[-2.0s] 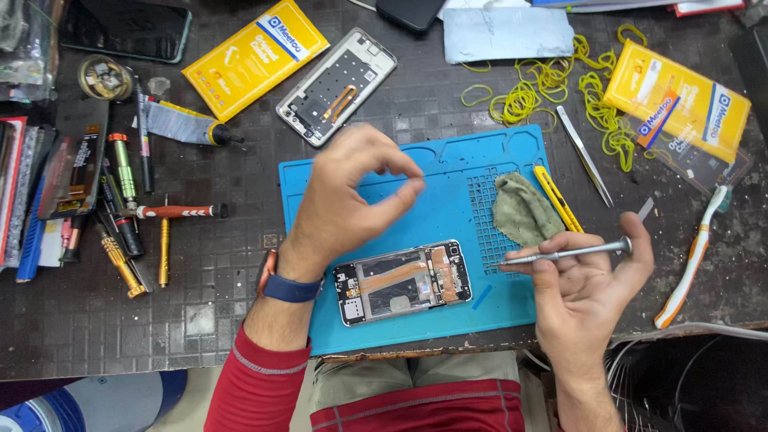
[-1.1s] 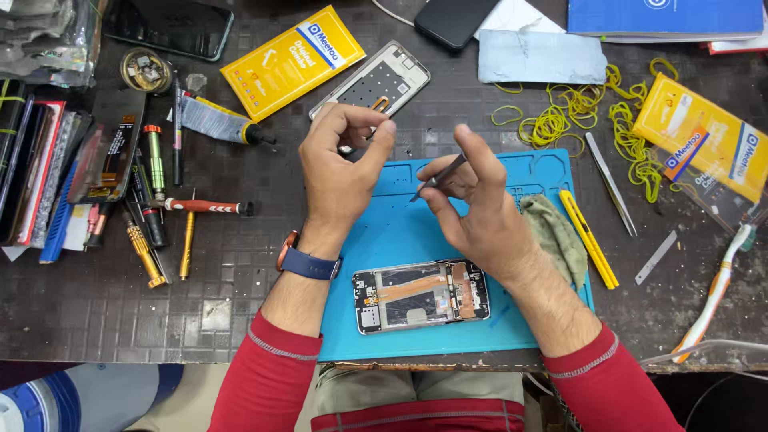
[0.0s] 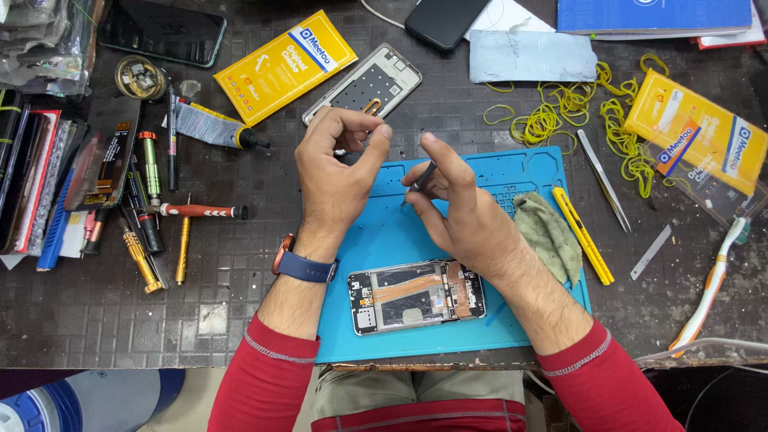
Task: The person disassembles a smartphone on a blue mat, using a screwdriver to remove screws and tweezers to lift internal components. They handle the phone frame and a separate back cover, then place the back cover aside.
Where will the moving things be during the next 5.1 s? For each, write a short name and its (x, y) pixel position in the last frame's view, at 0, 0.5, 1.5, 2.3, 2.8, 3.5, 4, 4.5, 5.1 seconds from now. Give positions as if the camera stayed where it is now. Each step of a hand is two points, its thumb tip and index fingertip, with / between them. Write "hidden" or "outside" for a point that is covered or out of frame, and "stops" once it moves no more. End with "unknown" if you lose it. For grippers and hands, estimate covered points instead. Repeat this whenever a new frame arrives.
silver precision screwdriver: (421, 181) (443, 170) (560, 279) (541, 284) (541, 283) (546, 283) (545, 285) (547, 289) (551, 296)
left hand: (385, 130)/(377, 128) (387, 133)/(379, 131) (465, 239)/(452, 217) (474, 266)/(457, 235) (480, 294)/(469, 252) (486, 307)/(486, 263) stops
right hand: (412, 199)/(431, 141) (430, 184)/(471, 121) (530, 289)/(610, 234) (521, 299)/(580, 238) (518, 297)/(581, 237) (519, 298)/(590, 239) (520, 296)/(596, 240) (519, 302)/(601, 251) (520, 302)/(605, 263)

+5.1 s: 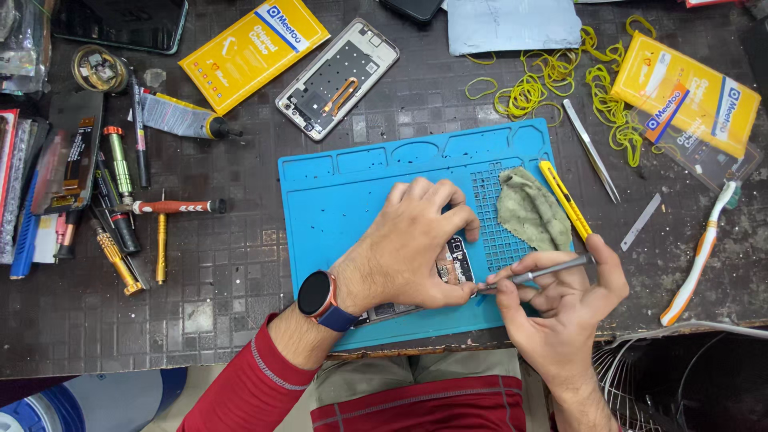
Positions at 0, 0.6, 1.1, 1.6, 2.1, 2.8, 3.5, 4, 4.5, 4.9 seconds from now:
silver precision screwdriver: (535, 274) (518, 305) (514, 305) (499, 306) (494, 307) (502, 309) stops
left hand: (469, 290)/(463, 240) (454, 321)/(469, 240) (447, 312)/(471, 248) (450, 315)/(464, 258) (449, 316)/(465, 259) (448, 315)/(465, 255) (447, 314)/(465, 257) (450, 316)/(466, 255) (450, 315)/(466, 258) (448, 321)/(465, 257)
right hand: (505, 282)/(588, 237) (498, 304)/(538, 305) (488, 319)/(550, 306) (476, 315)/(518, 303) (484, 320)/(516, 309) (487, 320)/(537, 310) (481, 311)/(537, 300) (487, 320)/(529, 310) (491, 315)/(535, 305) (479, 312)/(526, 307)

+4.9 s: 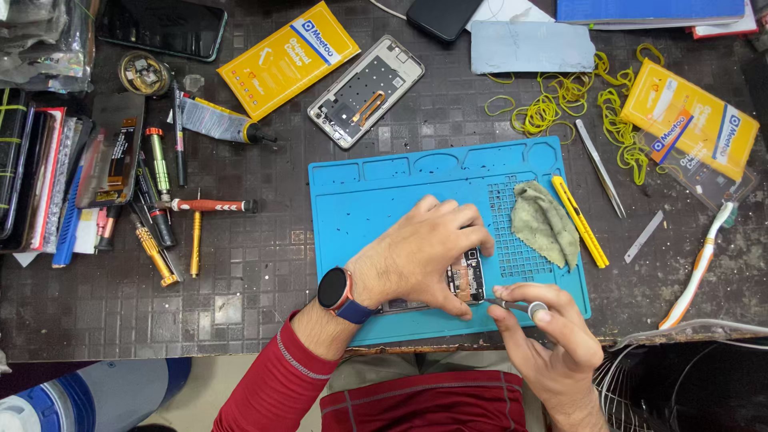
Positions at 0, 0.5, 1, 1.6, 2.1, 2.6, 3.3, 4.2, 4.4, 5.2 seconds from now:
silver precision screwdriver: (515, 306) (516, 293) (543, 278) (561, 265) (565, 266) (448, 185) (394, 159) (532, 202) (545, 237) (533, 244)
left hand: (463, 318)/(481, 258) (384, 168)/(386, 150) (387, 206)/(377, 197) (385, 217)/(381, 208) (388, 193)/(380, 190) (365, 148)/(357, 144) (299, 92)/(307, 100) (427, 179)/(421, 165) (456, 226)/(451, 206) (467, 262)/(466, 225)
right hand: (492, 310)/(541, 306) (497, 305)/(546, 289) (520, 285)/(595, 262) (546, 265)/(611, 249) (551, 265)/(619, 251) (430, 209)/(485, 157) (384, 181)/(400, 118) (516, 214)/(592, 161) (523, 245)/(596, 201) (511, 255)/(578, 207)

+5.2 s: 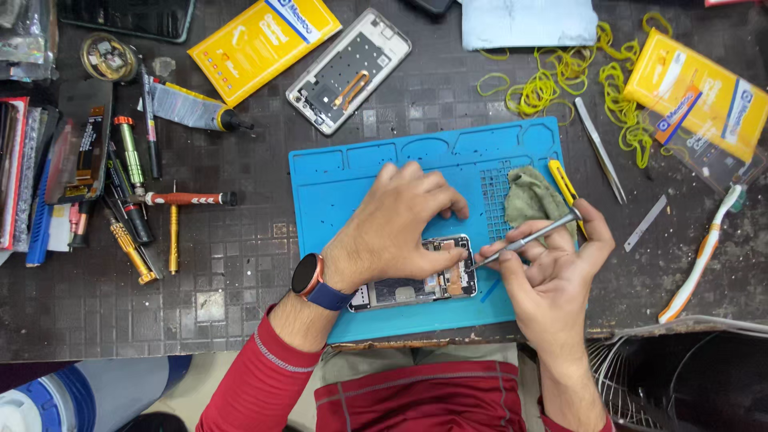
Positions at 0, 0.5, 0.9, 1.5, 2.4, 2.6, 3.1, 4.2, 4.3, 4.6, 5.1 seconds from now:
silver precision screwdriver: (528, 239) (524, 239) (526, 238) (529, 245) (492, 281) (489, 269) (497, 272) (505, 268) (501, 270) stops
left hand: (459, 259)/(458, 221) (457, 263)/(460, 220) (458, 264)/(459, 217) (461, 264)/(459, 218) (440, 215)/(439, 182) (381, 176)/(367, 171) (348, 212)/(342, 195) (384, 223)/(377, 214) (394, 226)/(388, 216) (414, 197)/(411, 208) (441, 219)/(430, 214)
right hand: (505, 251)/(576, 200) (502, 251)/(572, 201) (502, 251)/(573, 204) (504, 257)/(579, 212) (467, 283)/(511, 277) (484, 280)/(507, 259) (486, 280)/(520, 257) (489, 277)/(540, 258) (489, 277)/(539, 260) (480, 282)/(529, 263) (486, 289)/(523, 266)

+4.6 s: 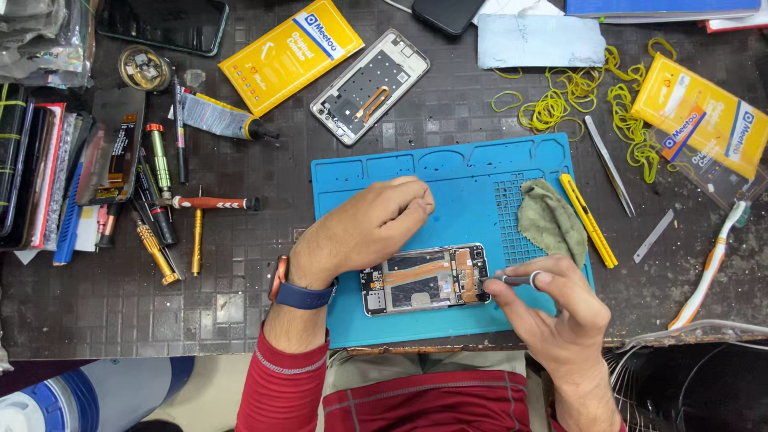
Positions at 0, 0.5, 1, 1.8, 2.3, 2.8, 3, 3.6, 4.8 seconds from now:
silver precision screwdriver: (512, 278) (510, 279) (508, 274) (549, 266) (533, 218) (525, 216) (524, 216) (523, 219) (532, 235)
left hand: (428, 203)/(424, 215) (454, 225)/(442, 221) (449, 224)/(454, 220) (444, 204)/(428, 227) (443, 208)/(439, 229) (444, 207)/(440, 229) (444, 207)/(440, 229) (444, 209)/(440, 229) (446, 233)/(457, 228)
right hand: (491, 288)/(541, 268) (497, 295)/(535, 271) (492, 288)/(540, 268) (518, 272)/(598, 253) (499, 216)/(598, 201) (491, 218)/(583, 195) (491, 217)/(583, 194) (492, 219)/(579, 198) (507, 243)/(578, 213)

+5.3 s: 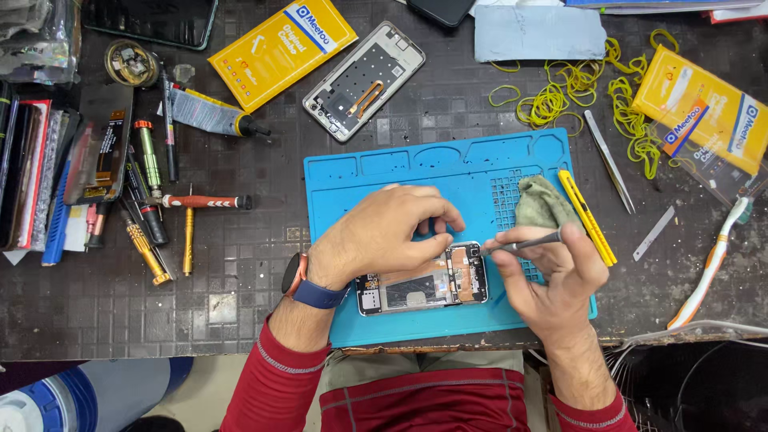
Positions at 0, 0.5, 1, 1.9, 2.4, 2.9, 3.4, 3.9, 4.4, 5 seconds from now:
silver precision screwdriver: (526, 244) (525, 237) (519, 237) (517, 237) (517, 238) (515, 236) (518, 237) (513, 234) (515, 238) (509, 242)
left hand: (446, 240)/(454, 229) (449, 244)/(454, 230) (450, 254)/(455, 232) (454, 224)/(463, 216) (258, 136)/(262, 134) (210, 136)/(231, 143) (318, 151)/(334, 151) (327, 152)/(342, 152) (349, 161)/(360, 164) (456, 221)/(456, 217)
right hand: (498, 252)/(563, 226) (501, 245)/(565, 217) (500, 246)/(551, 219) (500, 247)/(555, 225) (504, 250)/(552, 231) (501, 243)/(553, 220) (500, 243)/(560, 223) (501, 246)/(549, 222) (495, 248)/(552, 228) (495, 252)/(544, 232)

